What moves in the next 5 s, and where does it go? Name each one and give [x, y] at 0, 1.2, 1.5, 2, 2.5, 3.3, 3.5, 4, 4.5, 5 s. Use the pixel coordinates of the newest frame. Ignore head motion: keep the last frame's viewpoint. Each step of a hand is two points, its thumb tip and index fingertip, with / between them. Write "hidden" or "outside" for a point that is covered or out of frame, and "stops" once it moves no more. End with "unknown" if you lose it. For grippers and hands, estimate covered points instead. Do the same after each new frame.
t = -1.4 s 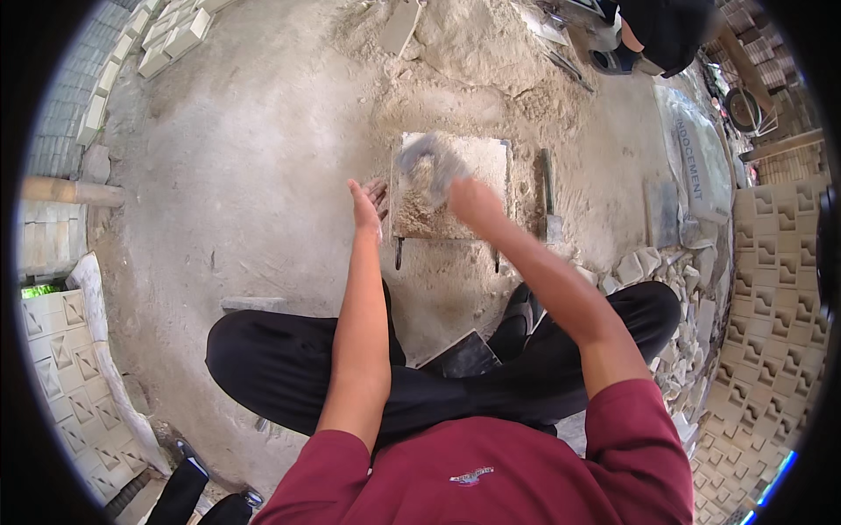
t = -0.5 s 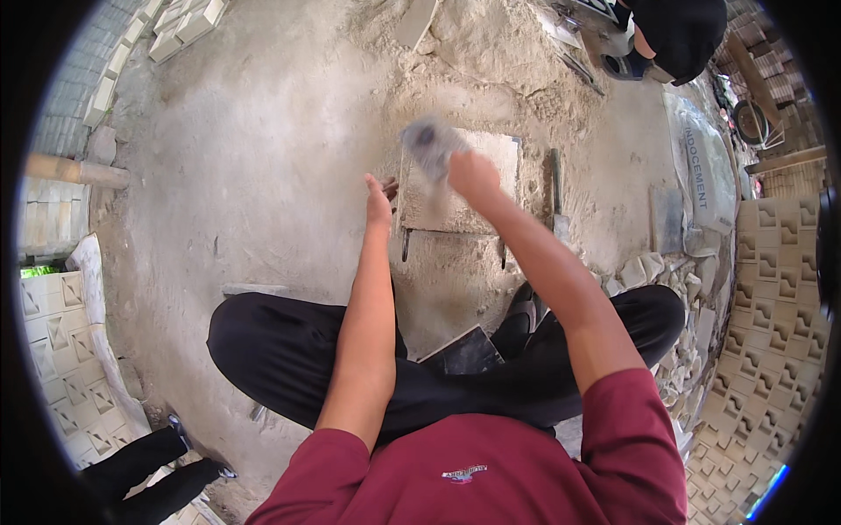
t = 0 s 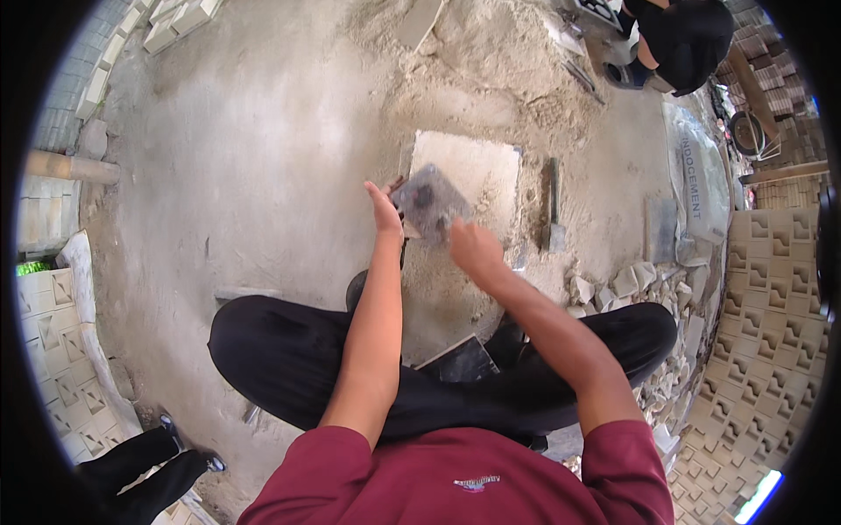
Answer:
square-bladed metal trowel: [435, 210] [430, 213] [455, 139] [495, 157] [475, 209] [510, 183] [464, 214] [455, 223] [449, 222] [480, 192]
left hand: [373, 182]/[407, 180] [364, 173]/[388, 170] [364, 170]/[390, 166] [370, 169]/[391, 170] [411, 162]/[421, 182] [422, 161]/[422, 173] [382, 168]/[408, 172] [381, 168]/[401, 172] [390, 164]/[407, 168] [402, 165]/[431, 170]
right hand: [462, 236]/[463, 236] [455, 218]/[460, 220] [472, 164]/[475, 169] [499, 184]/[502, 189] [500, 244]/[499, 243] [524, 212]/[526, 214] [492, 239]/[491, 239] [479, 247]/[482, 248] [472, 252]/[473, 254] [493, 219]/[497, 223]

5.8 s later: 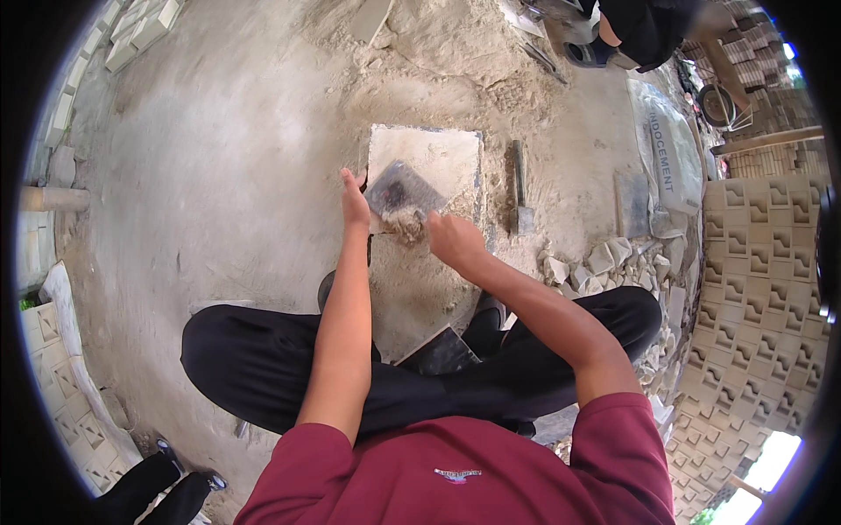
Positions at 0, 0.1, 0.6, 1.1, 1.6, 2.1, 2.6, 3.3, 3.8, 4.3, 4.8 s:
square-bladed metal trowel: [409, 203] [414, 199] [412, 203] [410, 177] [405, 142] [407, 131] [478, 148] [439, 158] [487, 202] [444, 142] [371, 206]
left hand: [342, 171]/[363, 172] [343, 173]/[370, 174] [344, 181]/[372, 183] [329, 187]/[362, 177] [326, 174]/[350, 167] [345, 163]/[348, 165] [363, 153]/[376, 155] [336, 161]/[363, 158] [378, 164]/[374, 168] [340, 166]/[373, 164] [294, 183]/[327, 173]
right hand: [438, 228]/[438, 227] [449, 223]/[449, 222] [447, 221]/[448, 221] [435, 204]/[437, 203] [426, 165]/[426, 169] [422, 156]/[423, 162] [486, 170]/[487, 173] [447, 186]/[446, 189] [490, 228]/[488, 230] [452, 167]/[451, 171] [395, 224]/[395, 227]

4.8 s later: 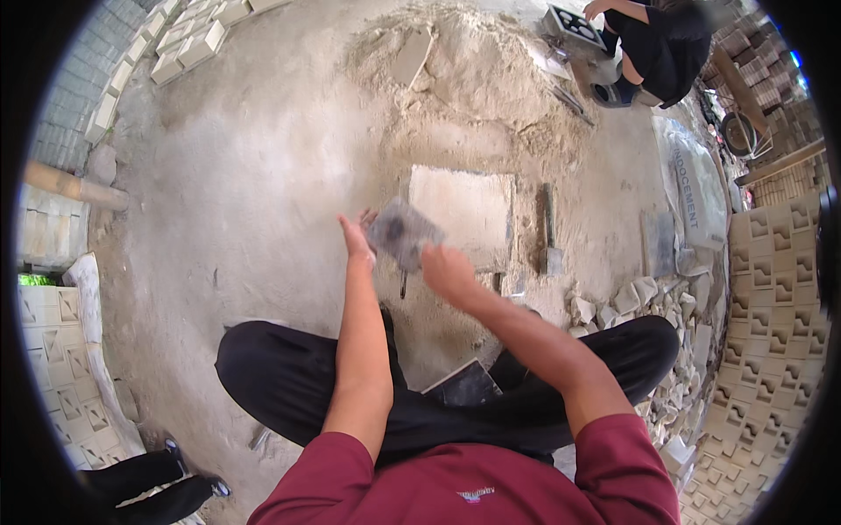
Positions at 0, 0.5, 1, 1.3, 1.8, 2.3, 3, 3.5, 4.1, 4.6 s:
square-bladed metal trowel: [409, 240] [417, 256] [437, 230] [471, 201] [489, 214] [493, 224] [451, 182] [433, 180] [435, 167] [449, 222]
left hand: [336, 213]/[368, 206] [341, 216]/[370, 208] [355, 207]/[381, 201] [398, 200]/[414, 207] [387, 207]/[400, 209] [396, 203]/[397, 204] [365, 216]/[391, 205] [360, 226]/[386, 209] [386, 192]/[397, 192] [428, 205]/[405, 185]
right hand: [430, 259]/[431, 261] [441, 278]/[442, 275] [454, 254]/[455, 256] [486, 221]/[491, 227] [503, 243]/[503, 244] [509, 249]/[511, 256] [463, 200]/[462, 200] [441, 193]/[443, 198] [447, 172]/[454, 180] [463, 245]/[483, 245]

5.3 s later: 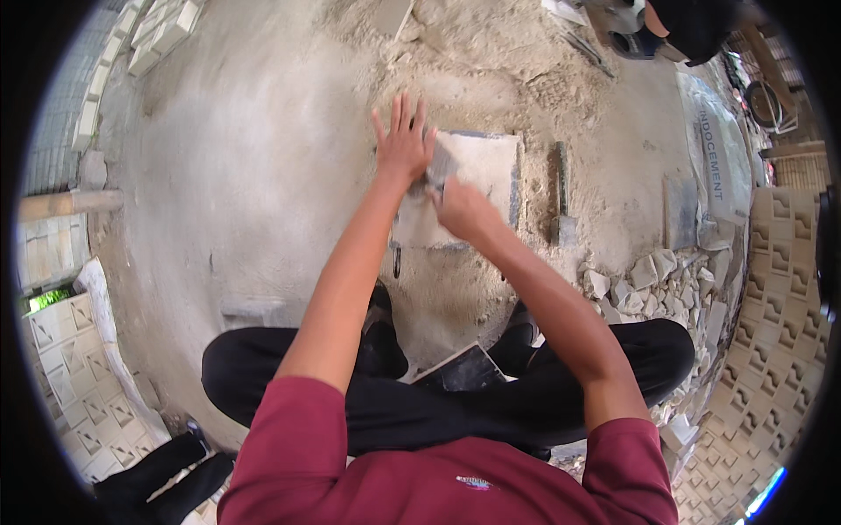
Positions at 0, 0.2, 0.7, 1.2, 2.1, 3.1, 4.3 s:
square-bladed metal trowel: [431, 171] [434, 215] [451, 227] [488, 214] [501, 196] [430, 153] [500, 187]
left hand: [432, 130]/[420, 98] [441, 173]/[429, 138] [460, 180]/[449, 144] [495, 181]/[484, 146] [511, 153]/[503, 117] [442, 114]/[417, 84] [517, 156]/[506, 117]
right hand: [434, 191]/[451, 196] [438, 247]/[457, 247] [451, 259]/[466, 258] [485, 249]/[499, 249] [500, 221]/[512, 224] [451, 177]/[469, 177] [500, 214]/[514, 216]

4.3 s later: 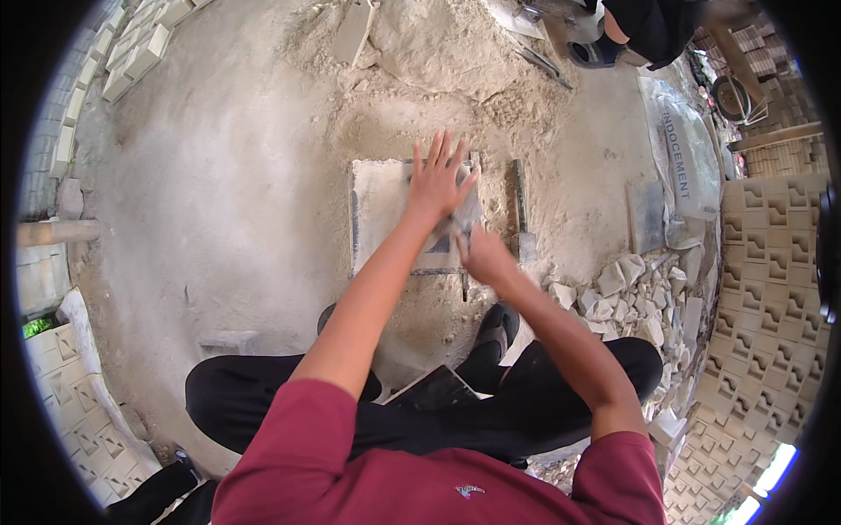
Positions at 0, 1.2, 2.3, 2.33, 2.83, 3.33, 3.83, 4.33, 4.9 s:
square-bladed metal trowel: [456, 210] [406, 248] [471, 260] [468, 254] [408, 256] [412, 263] [418, 237] [454, 217] [521, 130]
left hand: [472, 178]/[459, 140] [407, 206]/[380, 175] unknown
right hand: [456, 237]/[471, 237] [415, 277]/[433, 274] [471, 290]/[487, 287] [470, 284]/[487, 282] [417, 279]/[432, 278] [414, 271]/[428, 265] [421, 260]/[434, 257] [459, 243]/[474, 240] [521, 163]/[537, 168]

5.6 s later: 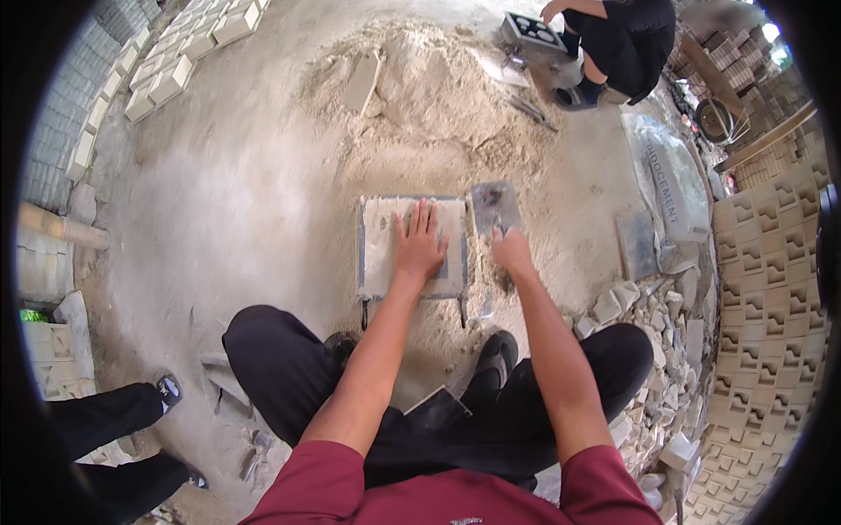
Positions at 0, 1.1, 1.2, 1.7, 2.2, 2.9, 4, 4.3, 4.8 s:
square-bladed metal trowel: [497, 214] [400, 180] [399, 180] [432, 179] [447, 209] [394, 255] [413, 274] [427, 205] [452, 214]
right hand: [494, 228]/[505, 237] [412, 190]/[424, 193] [409, 187]/[421, 192] [446, 202]/[459, 207] [462, 238]/[473, 240] [413, 281]/[413, 270] [430, 315]/[430, 302] [448, 243]/[451, 238] [457, 251]/[462, 247]

